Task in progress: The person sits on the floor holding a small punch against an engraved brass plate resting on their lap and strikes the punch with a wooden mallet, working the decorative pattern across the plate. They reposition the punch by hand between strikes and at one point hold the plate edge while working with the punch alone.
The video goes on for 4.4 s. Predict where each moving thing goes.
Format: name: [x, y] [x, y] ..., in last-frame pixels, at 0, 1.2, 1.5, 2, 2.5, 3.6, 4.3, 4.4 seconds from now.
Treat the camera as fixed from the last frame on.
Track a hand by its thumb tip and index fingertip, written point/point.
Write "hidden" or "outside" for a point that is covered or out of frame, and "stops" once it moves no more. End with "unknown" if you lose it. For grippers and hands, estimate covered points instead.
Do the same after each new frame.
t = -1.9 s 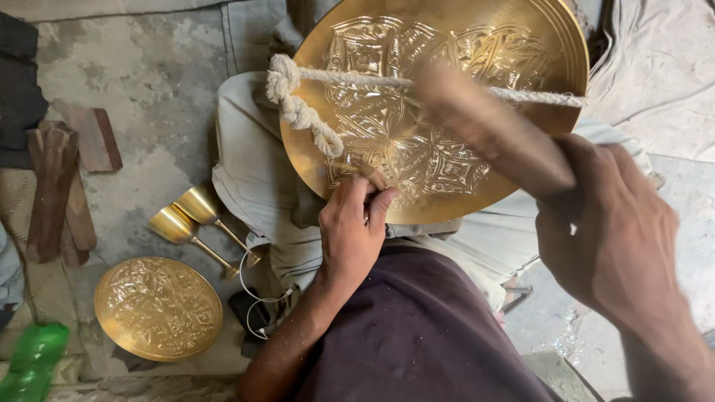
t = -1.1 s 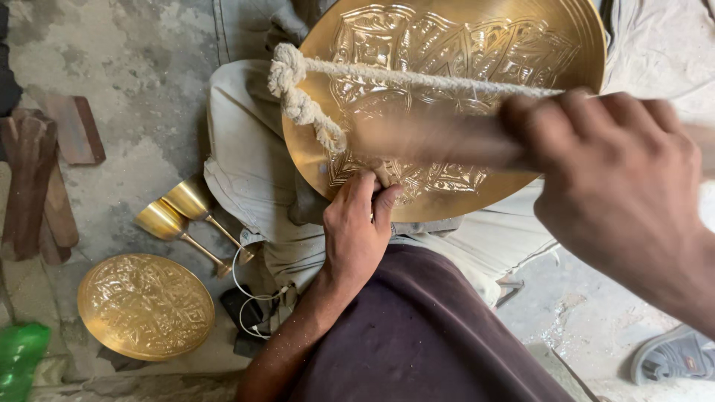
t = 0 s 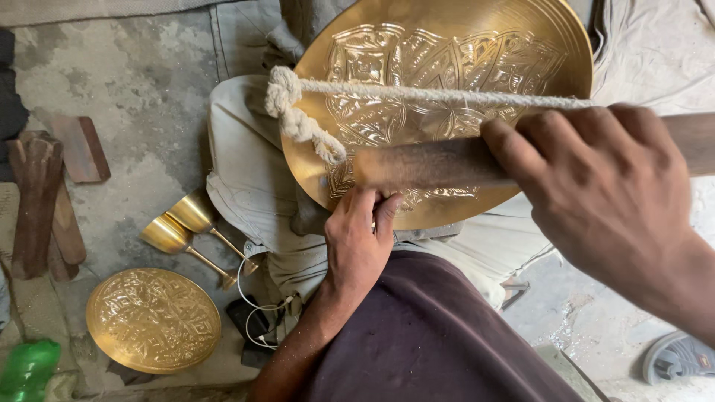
wooden mallet stick: [547, 154] [541, 140] [526, 130] [625, 154] [529, 227] [550, 231] [538, 239] [538, 237]
small engraving punch: [379, 195] [380, 183] [378, 180] [408, 175] [215, 165] [404, 173] [413, 182] [414, 187]
left hand: [400, 194]/[381, 197] [399, 190]/[379, 194] [397, 191]/[379, 192] [404, 196]/[384, 175] [249, 179]/[245, 172] [423, 232]/[439, 200] [417, 214]/[418, 184] [418, 201]/[429, 180]
right hand: [555, 152]/[537, 133] [547, 149]/[525, 107] [555, 141]/[528, 87] [596, 188]/[635, 137] [506, 224]/[528, 214] [520, 231]/[559, 201] [516, 233]/[536, 217] [515, 231]/[537, 214]

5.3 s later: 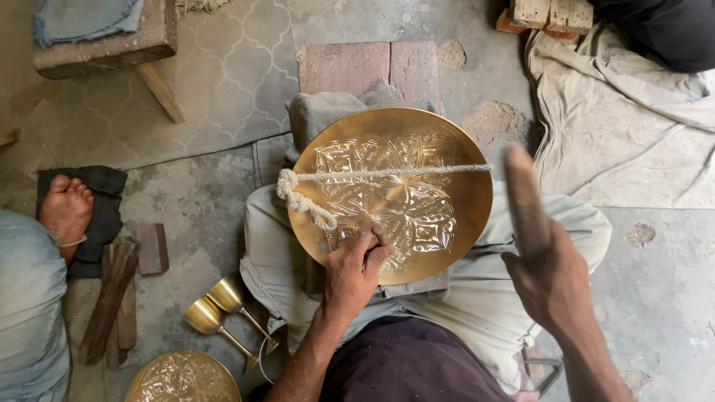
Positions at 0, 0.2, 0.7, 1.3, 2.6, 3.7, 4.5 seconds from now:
wooden mallet stick: [533, 237] [503, 212] [492, 208] [508, 221] [513, 224] [495, 227] [515, 248]
small engraving punch: [374, 237] [378, 236] [379, 238] [383, 247] [379, 248] [383, 247] [386, 255]
left hand: [390, 246]/[380, 233] [391, 246]/[382, 237] [392, 249]/[382, 242] [391, 253]/[383, 239] [391, 255]/[382, 243] [392, 259]/[386, 243] [393, 261]/[388, 245]
right hand: [505, 256]/[535, 228] [499, 224]/[510, 190] [509, 215]/[486, 190] [509, 219]/[489, 197] [502, 218]/[493, 206] [503, 237]/[498, 218] [513, 243]/[499, 230]

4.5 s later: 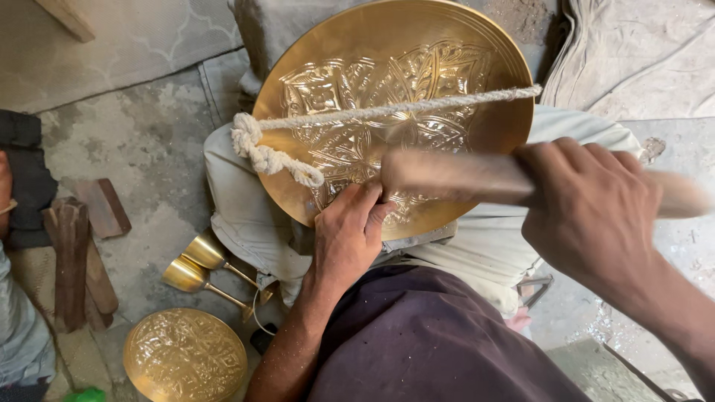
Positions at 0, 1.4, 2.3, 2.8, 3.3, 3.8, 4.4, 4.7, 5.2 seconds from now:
wooden mallet stick: [542, 182] [542, 187] [520, 154] [543, 189] [552, 195] [564, 193] [526, 152] [640, 202] [583, 217]
small engraving punch: [382, 194] [385, 191] [362, 210] [378, 187] [413, 193] [377, 187] [382, 183] [311, 210] [340, 192]
left hand: [393, 204]/[386, 185] [393, 202]/[385, 176] [382, 211]/[366, 204] [394, 201]/[385, 178] [404, 204]/[416, 186] [397, 204]/[384, 194] [399, 201]/[384, 188] [336, 214]/[324, 205] [365, 201]/[351, 173]
right hand: [540, 175]/[523, 160] [530, 185]/[519, 165] [480, 147]/[469, 129] [556, 208]/[548, 162] [567, 213]/[566, 185] [561, 221]/[580, 177] [539, 152]/[530, 114] [597, 217]/[651, 201] [544, 237]/[573, 240]

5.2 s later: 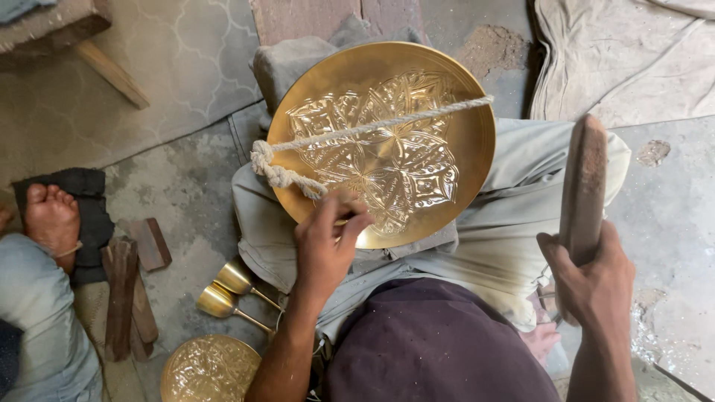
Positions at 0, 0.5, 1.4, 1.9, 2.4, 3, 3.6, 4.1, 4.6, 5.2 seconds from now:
wooden mallet stick: [581, 218] [522, 205] [476, 163] [466, 169] [490, 152] [529, 174] [518, 174] [469, 154] [433, 170] [459, 152]
small engraving punch: [345, 208] [402, 188] [376, 192] [360, 227] [371, 211] [383, 188] [388, 191] [367, 207] [360, 228] [353, 218]
left hand: [367, 214]/[354, 191] [391, 200]/[404, 177] [386, 202]/[376, 195] [376, 215]/[363, 221] [382, 208]/[371, 199] [389, 204]/[380, 181] [394, 208]/[386, 192] [378, 208]/[366, 203] [373, 217]/[361, 217] [375, 214]/[362, 218]
right hand: [546, 240]/[577, 241] [494, 237]/[527, 193] [496, 183]/[492, 140] [453, 154]/[438, 145] [507, 144]/[488, 128] [542, 189]/[526, 145] [526, 174]/[490, 151] [477, 148]/[429, 138] [431, 170]/[388, 142] [478, 156]/[431, 121]

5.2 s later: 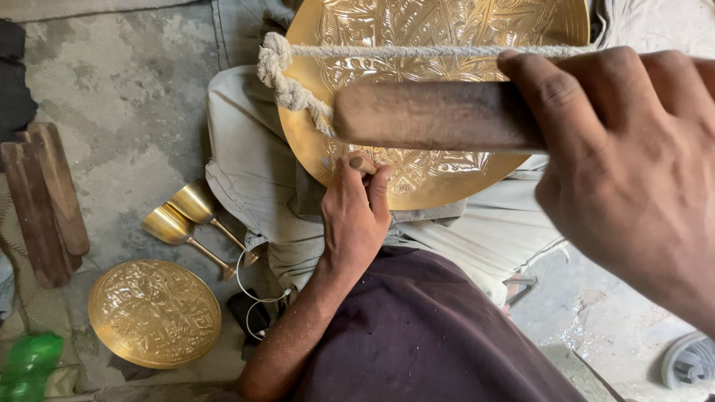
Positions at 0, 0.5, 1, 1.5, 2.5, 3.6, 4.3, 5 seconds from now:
wooden mallet stick: [542, 116] [535, 128] [579, 124] [552, 186] [576, 185] [517, 235] [541, 242] [553, 177]
small engraving punch: [362, 166] [366, 182] [396, 146] [406, 147] [427, 144] [432, 167] [425, 152] [407, 156]
left hand: [389, 167]/[373, 168] [384, 173]/[370, 167] [405, 170]/[393, 144] [410, 167]/[404, 148] [418, 164]/[431, 140] [413, 171]/[431, 161] [420, 178]/[421, 151] [411, 171]/[405, 152]
right hand: [561, 127]/[525, 62] [506, 111]/[477, 78] [561, 159]/[595, 104] [561, 183]/[553, 160] [550, 207]/[600, 169] [513, 254]/[533, 220] [508, 260]/[542, 239] [564, 185]/[565, 154]

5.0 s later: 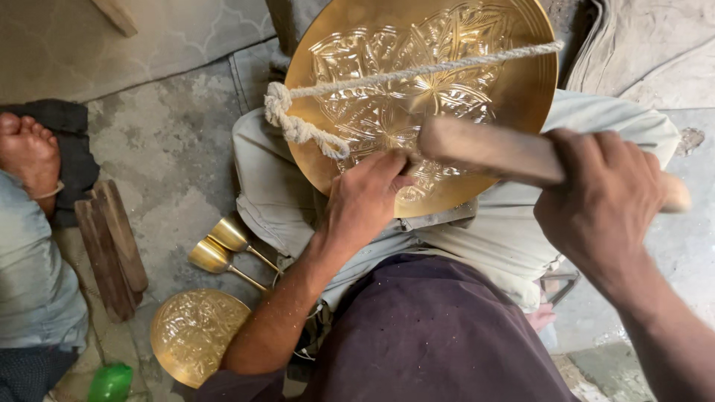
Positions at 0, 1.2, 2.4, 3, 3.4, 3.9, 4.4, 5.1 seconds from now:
wooden mallet stick: [553, 163] [656, 204] [593, 176] [597, 179] [608, 148] [616, 150] [597, 166] [583, 203]
small engraving punch: [409, 163] [475, 159] [448, 158] [445, 163] [447, 158] [447, 159] [446, 162] [448, 167]
left hand: [414, 176]/[406, 160] [464, 179]/[479, 147] [448, 172]/[452, 158] [452, 172]/[444, 164] [455, 172]/[447, 165] [453, 174]/[445, 165] [447, 178]/[446, 160] [453, 184]/[450, 163]
right hand: [566, 169]/[559, 140] [616, 207]/[649, 190] [602, 188]/[600, 155] [603, 182]/[587, 155] [605, 173]/[633, 137] [618, 165]/[640, 126] [614, 189]/[615, 144] [593, 211]/[580, 188]

